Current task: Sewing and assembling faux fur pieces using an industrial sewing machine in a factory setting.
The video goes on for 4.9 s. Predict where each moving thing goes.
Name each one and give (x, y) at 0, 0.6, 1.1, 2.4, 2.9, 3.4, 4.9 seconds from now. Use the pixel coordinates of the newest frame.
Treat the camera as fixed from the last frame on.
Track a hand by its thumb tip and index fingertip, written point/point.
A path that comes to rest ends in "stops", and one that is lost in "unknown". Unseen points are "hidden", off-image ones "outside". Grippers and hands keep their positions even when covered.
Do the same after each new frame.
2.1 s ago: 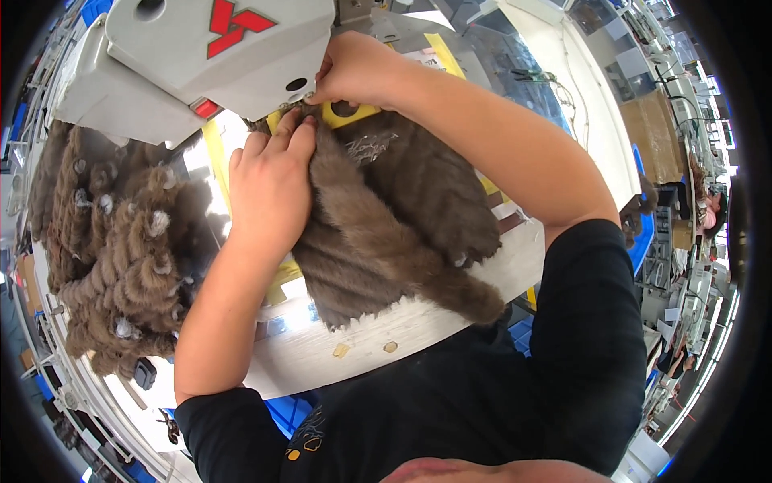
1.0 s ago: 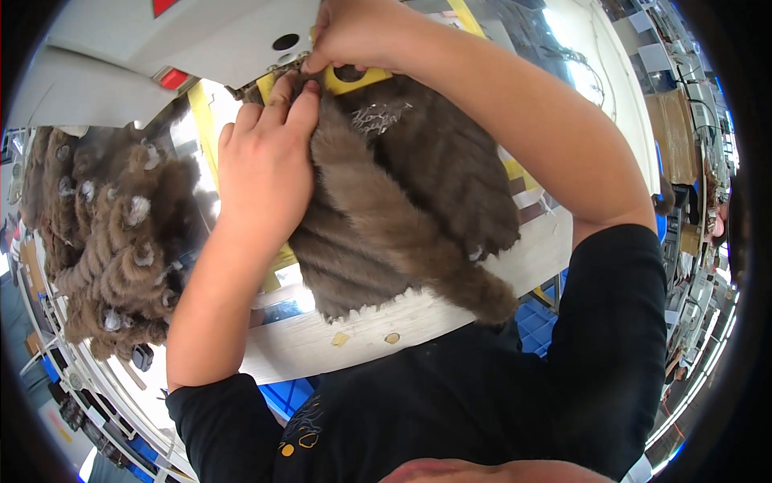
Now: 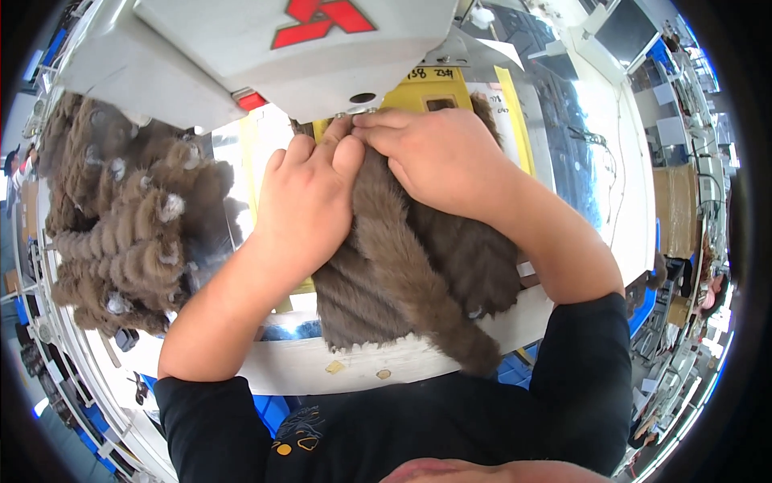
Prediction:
brown faux fur strip: (401, 266) (406, 262) (392, 259) (420, 261) (420, 254) (425, 237) (365, 263)
left hand: (333, 174)/(346, 144) (331, 180)/(345, 146) (332, 173)/(342, 148) (364, 239)/(387, 167) (365, 234)/(382, 153) (361, 212)/(374, 128) (305, 188)/(320, 113)
right hand: (396, 150)/(371, 136) (395, 148)/(370, 134) (392, 148)/(372, 136) (412, 130)/(382, 126) (412, 117)/(381, 115) (416, 96)/(403, 94) (385, 147)/(353, 135)

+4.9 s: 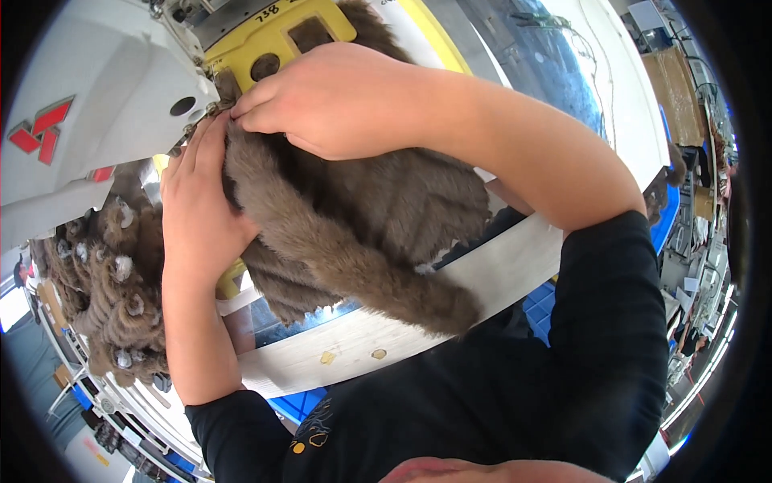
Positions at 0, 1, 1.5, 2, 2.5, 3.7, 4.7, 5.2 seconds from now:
brown faux fur strip: (320, 248) (331, 270) (319, 265) (355, 268) (232, 337) (218, 403) (284, 335) (284, 338)
left hand: (239, 192)/(218, 117) (266, 210)/(247, 138) (257, 213)/(239, 136) (298, 265)/(319, 206) (260, 340)/(226, 330) (249, 443)/(229, 455) (340, 377)/(325, 354) (361, 396)/(327, 350)
right hand: (291, 120)/(257, 122) (311, 149)/(306, 147) (312, 153)/(304, 151) (322, 146)/(287, 141) (323, 133)/(287, 134) (348, 363)/(332, 344) (345, 399)/(374, 389) (360, 413)/(381, 406)

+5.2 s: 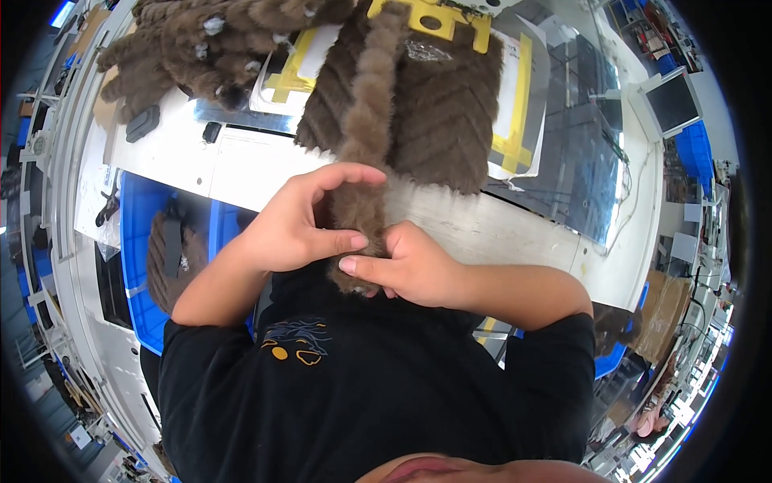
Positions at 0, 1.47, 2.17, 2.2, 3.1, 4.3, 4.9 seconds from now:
brown faux fur strip: (365, 139) (390, 51) (448, 32) (448, 33) (446, 32) (457, 26) (383, 66)
left hand: (360, 246)/(375, 183) (483, 180)/(472, 159) (483, 129)/(459, 128) (483, 131)/(458, 129) (445, 120)/(466, 119) (480, 128)/(481, 105) (477, 95)/(500, 97)
right hand: (342, 263)/(353, 281) (512, 187)/(529, 194) (522, 148)/(538, 146) (521, 149)/(538, 149) (521, 150)/(524, 120) (505, 108)/(528, 93) (500, 73)/(506, 87)

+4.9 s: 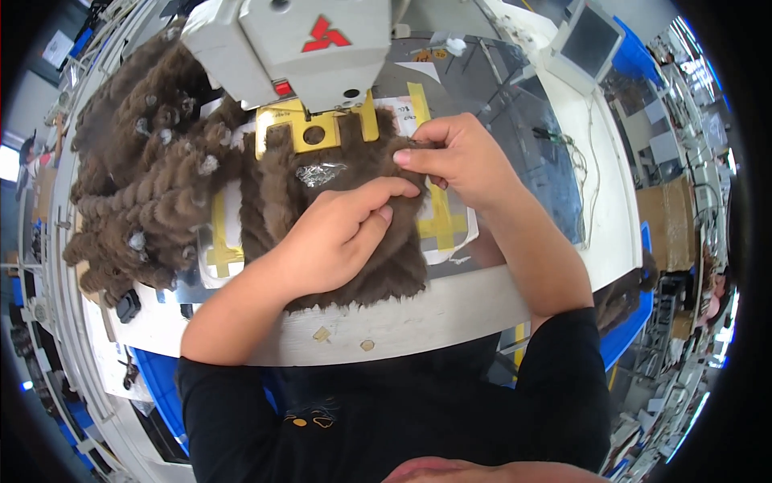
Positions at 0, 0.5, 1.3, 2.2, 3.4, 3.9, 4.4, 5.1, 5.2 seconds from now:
brown faux fur strip: (285, 223) (335, 244) (321, 240) (338, 239) (336, 245) (340, 237) (353, 235) stops
left hand: (380, 208)/(404, 194) (351, 176)/(355, 165) (341, 166)/(346, 153) (343, 164)/(343, 156) (341, 160)/(346, 150) (347, 162)/(352, 142) (346, 165)/(349, 144) (355, 165)/(357, 150) (355, 165)/(357, 150)
right hand: (397, 162)/(410, 170) (359, 133)/(363, 122) (362, 123)/(362, 99) (364, 111)/(374, 103) (370, 118)/(377, 110) (396, 136)/(371, 137) (392, 135)/(373, 135) (405, 131)/(380, 132) (404, 129)/(376, 129)

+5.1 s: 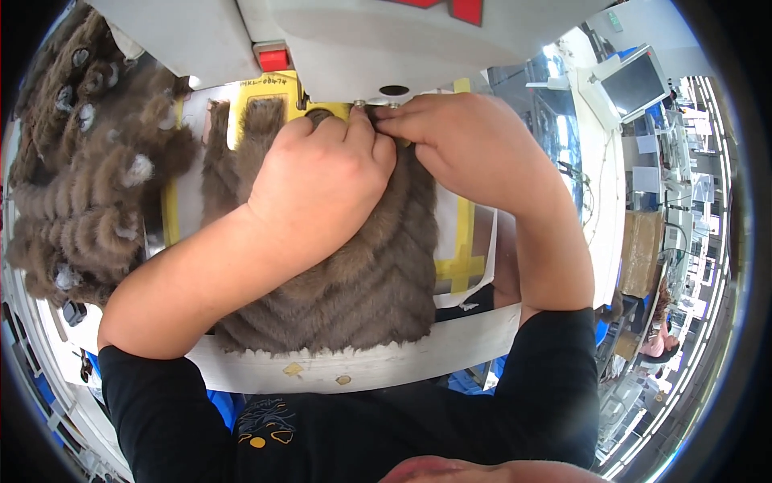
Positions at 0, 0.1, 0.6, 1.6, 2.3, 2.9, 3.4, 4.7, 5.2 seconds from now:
brown faux fur strip: (344, 260) (343, 260) (349, 264) (356, 254) (335, 244) (299, 237) (286, 242) (302, 268) (334, 257)
left hand: (352, 167)/(358, 147) (353, 167)/(359, 146) (350, 190)/(376, 150) (353, 176)/(370, 135) (332, 156)/(344, 122) (319, 142)/(333, 126) (306, 141)/(324, 123) (310, 180)/(332, 157) (313, 189)/(343, 152)
right hand: (431, 137)/(393, 126) (431, 135)/(390, 123) (430, 120)/(391, 119) (431, 100)/(408, 94) (412, 84)/(402, 77) (403, 142)/(378, 133) (401, 151)/(387, 150) (416, 171)/(391, 167) (427, 169)/(403, 167)

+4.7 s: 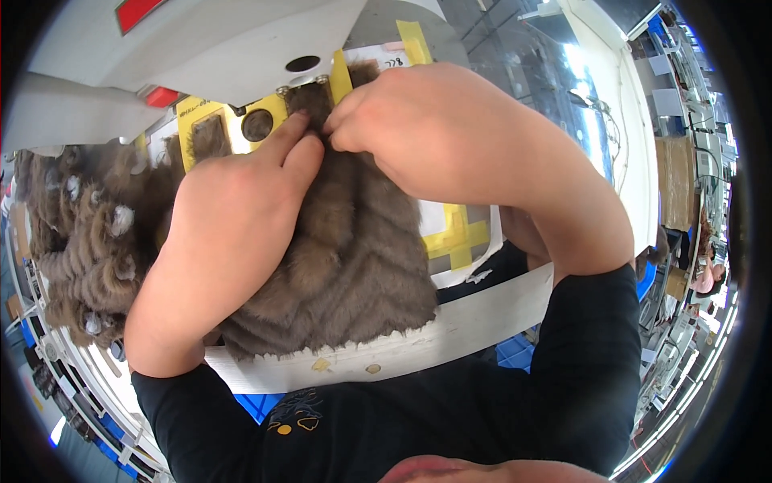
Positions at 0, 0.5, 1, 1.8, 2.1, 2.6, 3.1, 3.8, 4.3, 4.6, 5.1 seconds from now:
brown faux fur strip: (302, 268) (334, 248) (376, 245) (386, 322) (388, 327) (634, 280) (636, 284) (610, 259) hidden hidden hidden
brown faux fur panel: (338, 266) (338, 266) (338, 266) (426, 297) (417, 291) (661, 289) (644, 292) (600, 264) (607, 261) hidden hidden
left hand: (281, 181)/(297, 150) (289, 188)/(309, 141) (246, 221)/(225, 170) (314, 280)/(294, 209) (294, 302)/(286, 236) (303, 296)/(299, 249) (295, 286)/(290, 244) (285, 282)/(279, 235) (299, 299)/(293, 255) (299, 299)/(291, 282) (177, 372)/(174, 373)
right hand: (393, 140)/(366, 142) (404, 133)/(380, 138) (487, 140)/(470, 103) (483, 244)/(473, 218) (482, 247)/(491, 216) (697, 285)/(706, 272) (686, 302)/(690, 294) (627, 266)/(635, 277) (599, 250)/(610, 249) (627, 224)/(638, 213) (595, 201)/(596, 188)

